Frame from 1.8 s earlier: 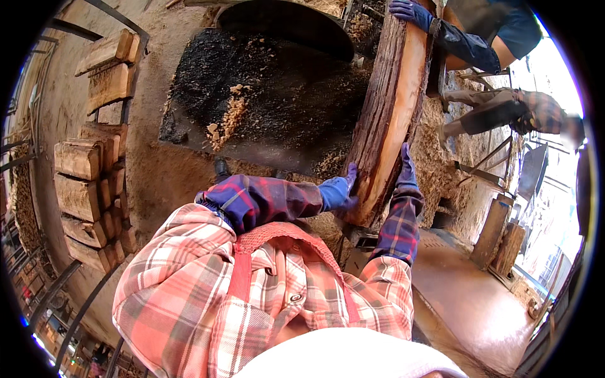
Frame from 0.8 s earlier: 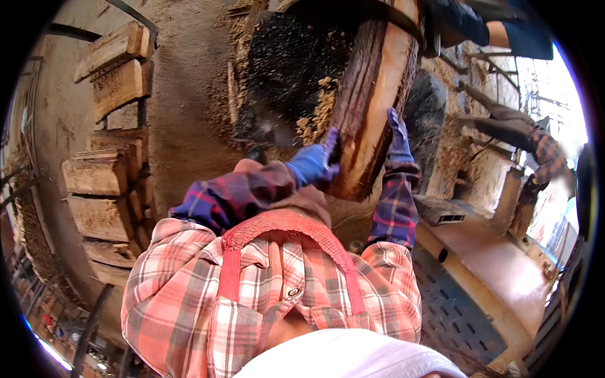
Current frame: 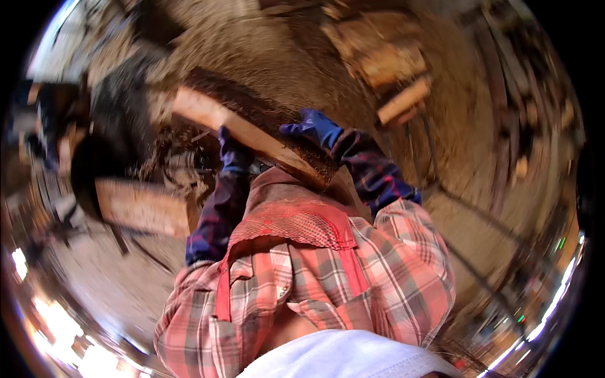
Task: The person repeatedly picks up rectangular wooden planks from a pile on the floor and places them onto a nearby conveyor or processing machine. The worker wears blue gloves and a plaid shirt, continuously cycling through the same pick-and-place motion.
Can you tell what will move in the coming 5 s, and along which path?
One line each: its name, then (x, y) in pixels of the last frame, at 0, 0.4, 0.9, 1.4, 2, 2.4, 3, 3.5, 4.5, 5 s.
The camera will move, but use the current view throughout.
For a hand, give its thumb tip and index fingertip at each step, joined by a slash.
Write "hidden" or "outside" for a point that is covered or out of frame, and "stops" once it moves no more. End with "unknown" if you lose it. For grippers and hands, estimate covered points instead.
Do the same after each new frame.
narrow slab with dark bark: (253, 128) (375, 154) hidden hidden hidden hidden hidden hidden hidden hidden
flat pale plank: (147, 206) (147, 206) (147, 206) (147, 206) (147, 206) (147, 206) (227, 208) hidden hidden hidden
sawdust-covered plank: hidden hidden hidden (304, 113) (286, 174) (230, 148) (256, 198) (140, 255) (97, 243) (97, 243)
left hand: (222, 126)/(238, 119) (377, 150)/(384, 142) (282, 134)/(282, 130) (275, 131)/(275, 127) (269, 214)/(260, 206) (198, 199)/(208, 203) (236, 233)/(245, 222) (152, 257)/(160, 248) (205, 208)/(213, 213) (205, 213)/(206, 212)
right hand: (287, 128)/(290, 115) (380, 192)/(373, 191) (324, 201)/(320, 207) (344, 142)/(326, 137) (324, 165)/(307, 165) (268, 118)/(261, 120) (272, 175)/(261, 174) (128, 224)/(130, 222) (275, 274)/(279, 271) (315, 270)/(311, 274)

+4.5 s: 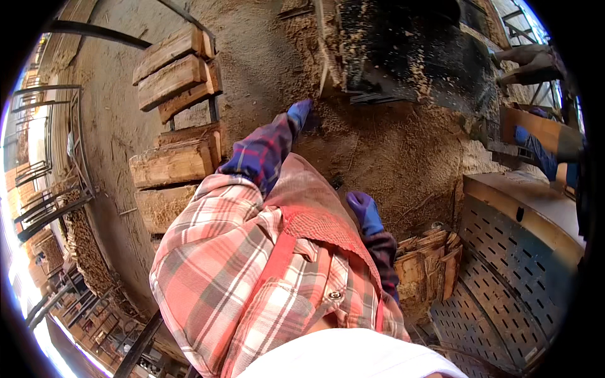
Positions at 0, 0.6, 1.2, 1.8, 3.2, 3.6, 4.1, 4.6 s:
wide bark-edged slab: hidden hidden hidden hidden hidden (482, 102) (455, 70) (444, 85)
left hand: (310, 101)/(314, 110) (300, 106)/(300, 106) (317, 111)/(315, 109) (342, 101)/(341, 103) (327, 129)/(324, 129) (305, 134)/(307, 132) (427, 140)/(416, 144) (431, 158)/(423, 165)
right hand: (346, 195)/(347, 195) (362, 214)/(358, 216) (369, 173)/(363, 173) (340, 202)/(337, 204) (367, 190)/(367, 190) (378, 159)/(376, 159) (475, 83)/(482, 92) (473, 93)/(471, 101)

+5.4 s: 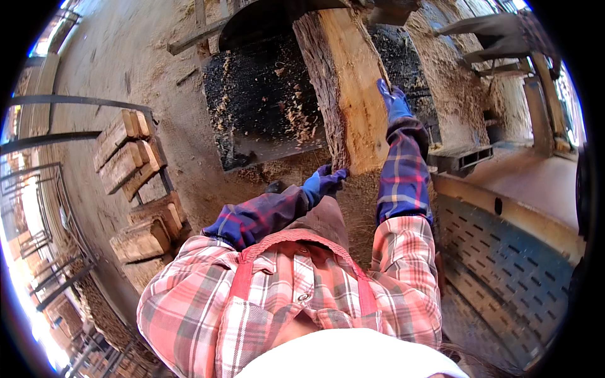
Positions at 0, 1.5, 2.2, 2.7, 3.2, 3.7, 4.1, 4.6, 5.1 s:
wide bark-edged slab: (345, 93) (428, 190) (406, 214) (390, 231) (390, 231) (390, 231) (390, 231) hidden hidden
short bark-edged plank: hidden hidden (291, 27) (274, 154) (394, 260) (396, 270) hidden hidden hidden
left hand: (340, 170)/(341, 173) (375, 152)/(379, 151) (221, 78)/(227, 76) (240, 115)/(258, 119) (401, 221)/(401, 221) (280, 175)/(279, 180) (280, 164)/(278, 165) (251, 170)/(252, 176) (276, 146)/(282, 145)
right hand: (375, 81)/(380, 88) (405, 208)/(411, 217) (329, 73)/(336, 77) (308, 193)/(325, 176) (368, 293)/(372, 295) (311, 220)/(311, 214) (338, 254)/(335, 257) (330, 205)/(326, 204) (319, 167)/(313, 167)

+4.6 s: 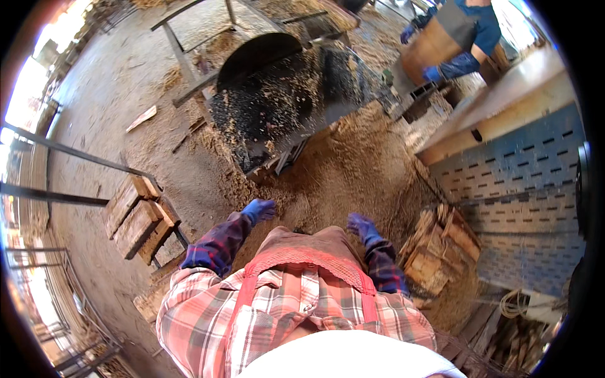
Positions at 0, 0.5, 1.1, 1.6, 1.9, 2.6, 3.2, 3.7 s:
thick orange log slab: hidden hidden (342, 72) (342, 89) (352, 87) (353, 87) (346, 94) (344, 99)
left hand: (272, 201)/(274, 209) (294, 163)/(297, 165) (290, 140)/(296, 143) (368, 153)/(343, 138) (383, 154)/(352, 139) (388, 152)/(357, 138) (376, 156)/(347, 142) (371, 156)/(341, 145)
right hand: (354, 215)/(350, 216) (335, 175)/(329, 179) (337, 120)/(329, 122) (378, 80)/(373, 83) (382, 79)/(378, 85) (386, 79)/(379, 91) (374, 82)/(370, 89) (369, 87)/(365, 88)

